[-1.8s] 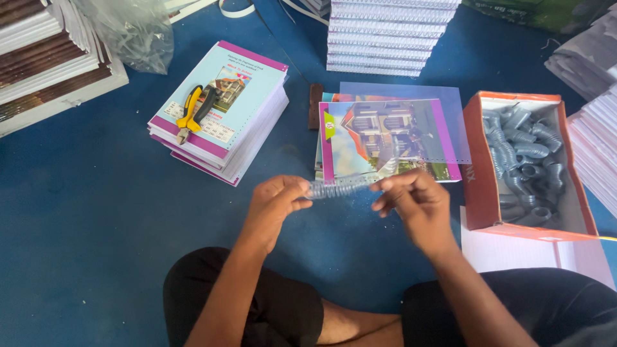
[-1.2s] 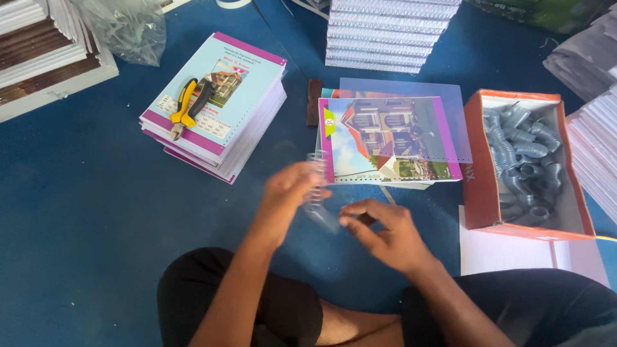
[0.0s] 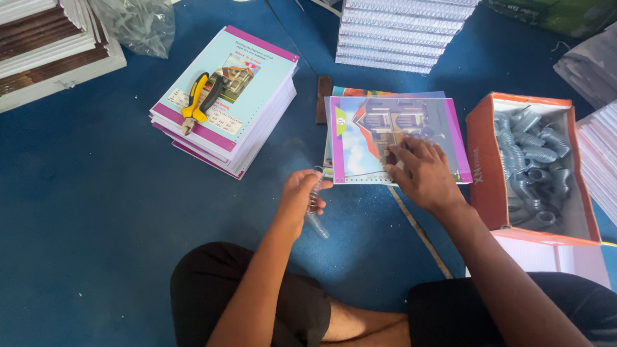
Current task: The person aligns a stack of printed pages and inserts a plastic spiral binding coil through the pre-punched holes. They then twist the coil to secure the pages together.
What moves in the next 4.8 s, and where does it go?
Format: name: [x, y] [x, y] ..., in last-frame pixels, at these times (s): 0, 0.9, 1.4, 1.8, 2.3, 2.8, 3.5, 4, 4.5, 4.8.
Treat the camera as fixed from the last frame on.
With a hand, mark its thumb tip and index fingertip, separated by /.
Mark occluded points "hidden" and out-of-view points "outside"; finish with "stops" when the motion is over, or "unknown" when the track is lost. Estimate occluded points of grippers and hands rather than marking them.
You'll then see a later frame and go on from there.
clear plastic spiral coil: [314, 206] [313, 216] [319, 217] [322, 217] [325, 215] [332, 216] [316, 218] [315, 223] stops
translucent plastic cover sheet: [390, 137] [396, 140] [398, 141] [397, 140] [398, 138] [402, 136] stops
left hand: [316, 174]/[316, 174] [326, 175]/[325, 174] [338, 176]/[338, 178] [340, 179]/[338, 182] [338, 178]/[336, 179] [345, 179]/[345, 179] [330, 179]/[319, 174] [337, 187]/[336, 188] stops
right hand: [390, 169]/[395, 146] [390, 172]/[397, 149] [390, 172]/[398, 150] [415, 163]/[424, 140] [472, 173]/[465, 172] [476, 168]/[468, 169] [483, 163]/[483, 168] [383, 200]/[387, 185] [367, 209]/[369, 196] [358, 203]/[358, 200]

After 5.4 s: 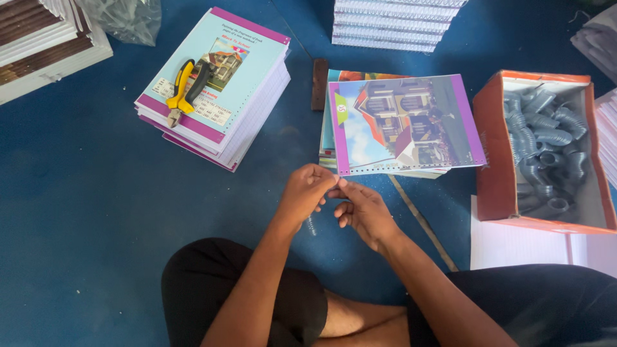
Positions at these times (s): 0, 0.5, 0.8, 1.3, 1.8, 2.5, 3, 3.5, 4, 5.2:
clear plastic spiral coil: [312, 214] [323, 201] [321, 201] [322, 200] [324, 199] [323, 199] [327, 201] [324, 188] [325, 188] [322, 177]
right hand: [344, 182]/[333, 189] [345, 181]/[336, 187] [346, 178]/[334, 190] [346, 176]/[334, 186] [346, 176]/[334, 187] [345, 175]/[336, 187] [347, 168]/[341, 188] [339, 182]/[338, 172] [350, 174]/[345, 180] [351, 171]/[337, 183]

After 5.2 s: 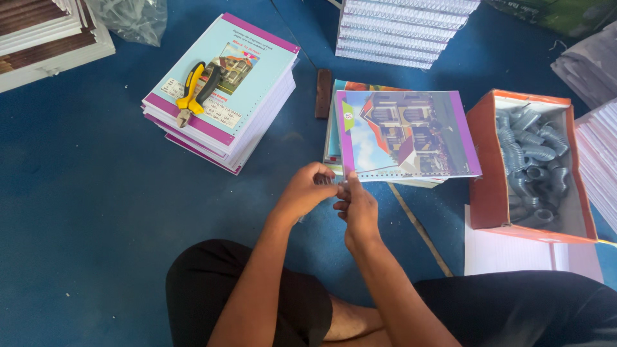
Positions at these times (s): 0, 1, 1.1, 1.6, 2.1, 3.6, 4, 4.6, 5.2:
left hand: [337, 188]/[332, 178] [338, 189]/[331, 178] [337, 188]/[333, 185] [338, 183]/[335, 185] [338, 176]/[336, 191] [338, 184]/[332, 182] [342, 187]/[336, 180] [334, 189]/[333, 184] [336, 178]/[331, 188]
right hand: [354, 176]/[339, 188] [352, 177]/[343, 185] [354, 178]/[342, 185] [360, 174]/[341, 181] [355, 180]/[351, 170] [364, 171]/[345, 177] [363, 171]/[343, 181] [354, 184]/[351, 173] [356, 180]/[343, 176]

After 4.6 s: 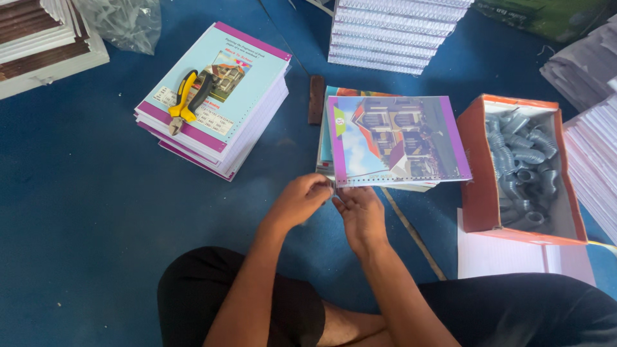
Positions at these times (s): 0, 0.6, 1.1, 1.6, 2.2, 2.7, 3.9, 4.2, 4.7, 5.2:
left hand: [331, 193]/[330, 188] [332, 182]/[328, 192] [338, 197]/[329, 179] [333, 180]/[330, 197] [334, 193]/[330, 188] [337, 199]/[331, 186] [336, 181]/[341, 187] [339, 177]/[343, 183] [330, 173]/[326, 185] [333, 182]/[327, 189]
right hand: [350, 187]/[347, 177] [352, 184]/[340, 180] [355, 177]/[338, 192] [357, 178]/[340, 184] [355, 176]/[340, 190] [350, 179]/[343, 183] [363, 178]/[345, 187] [361, 173]/[342, 186] [352, 182]/[341, 179] [354, 179]/[342, 181]

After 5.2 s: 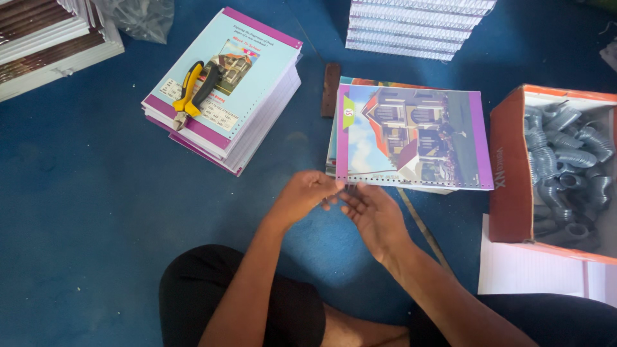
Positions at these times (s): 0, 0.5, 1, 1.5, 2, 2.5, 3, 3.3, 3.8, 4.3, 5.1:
left hand: [341, 184]/[337, 189] [336, 171]/[332, 194] [341, 180]/[336, 192] [347, 191]/[339, 180] [340, 193]/[335, 181] [342, 199]/[332, 183] [340, 195]/[329, 180] [333, 178]/[331, 184] [336, 181]/[336, 184] [340, 186]/[333, 188] [338, 191]/[332, 187]
right hand: [365, 182]/[353, 183] [356, 187]/[352, 186] [366, 176]/[350, 189] [370, 177]/[349, 190] [375, 173]/[353, 191] [370, 172]/[355, 184] [368, 172]/[350, 189] [357, 182]/[353, 180] [354, 181]/[351, 184] [379, 172]/[355, 181] [379, 172]/[356, 178]

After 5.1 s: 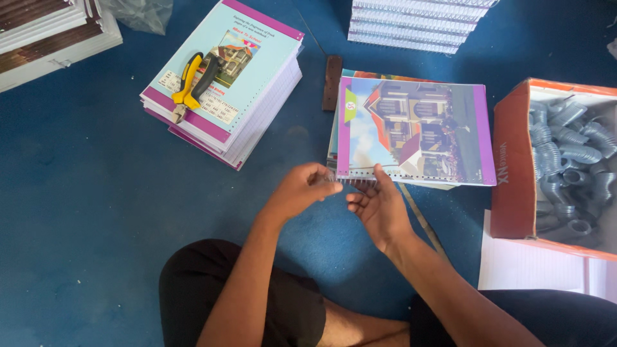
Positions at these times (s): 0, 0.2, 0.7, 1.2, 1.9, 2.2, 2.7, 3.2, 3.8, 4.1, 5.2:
clear plastic spiral coil: [342, 179] [340, 180] [339, 179] [337, 180] [338, 179] [344, 181] [345, 180] [347, 177] [328, 167] [336, 159] [331, 174]
punched notebook with purple house cover: [415, 131] [416, 130] [416, 130] [415, 130] [414, 131] [416, 131] [416, 132] [413, 127] [405, 118] [404, 110] [415, 129]
translucent plastic cover sheet: [415, 131] [416, 130] [416, 130] [415, 130] [414, 131] [416, 131] [416, 132] [413, 127] [405, 118] [404, 110] [415, 129]
left hand: [339, 186]/[333, 182] [333, 172]/[330, 184] [338, 189]/[335, 170] [335, 190]/[328, 166] [328, 168]/[326, 179] [339, 184]/[336, 180] [342, 182]/[339, 172] [344, 171]/[325, 159] [385, 154]/[369, 143] [384, 163]/[379, 173] [352, 174]/[349, 168]
right hand: [381, 167]/[357, 173] [377, 169]/[353, 175] [379, 167]/[355, 176] [365, 166]/[354, 176] [356, 183]/[356, 174] [365, 172]/[355, 180] [372, 168]/[357, 186] [381, 160]/[362, 169] [377, 139]/[357, 140] [379, 140]/[359, 141] [383, 166]/[362, 171]

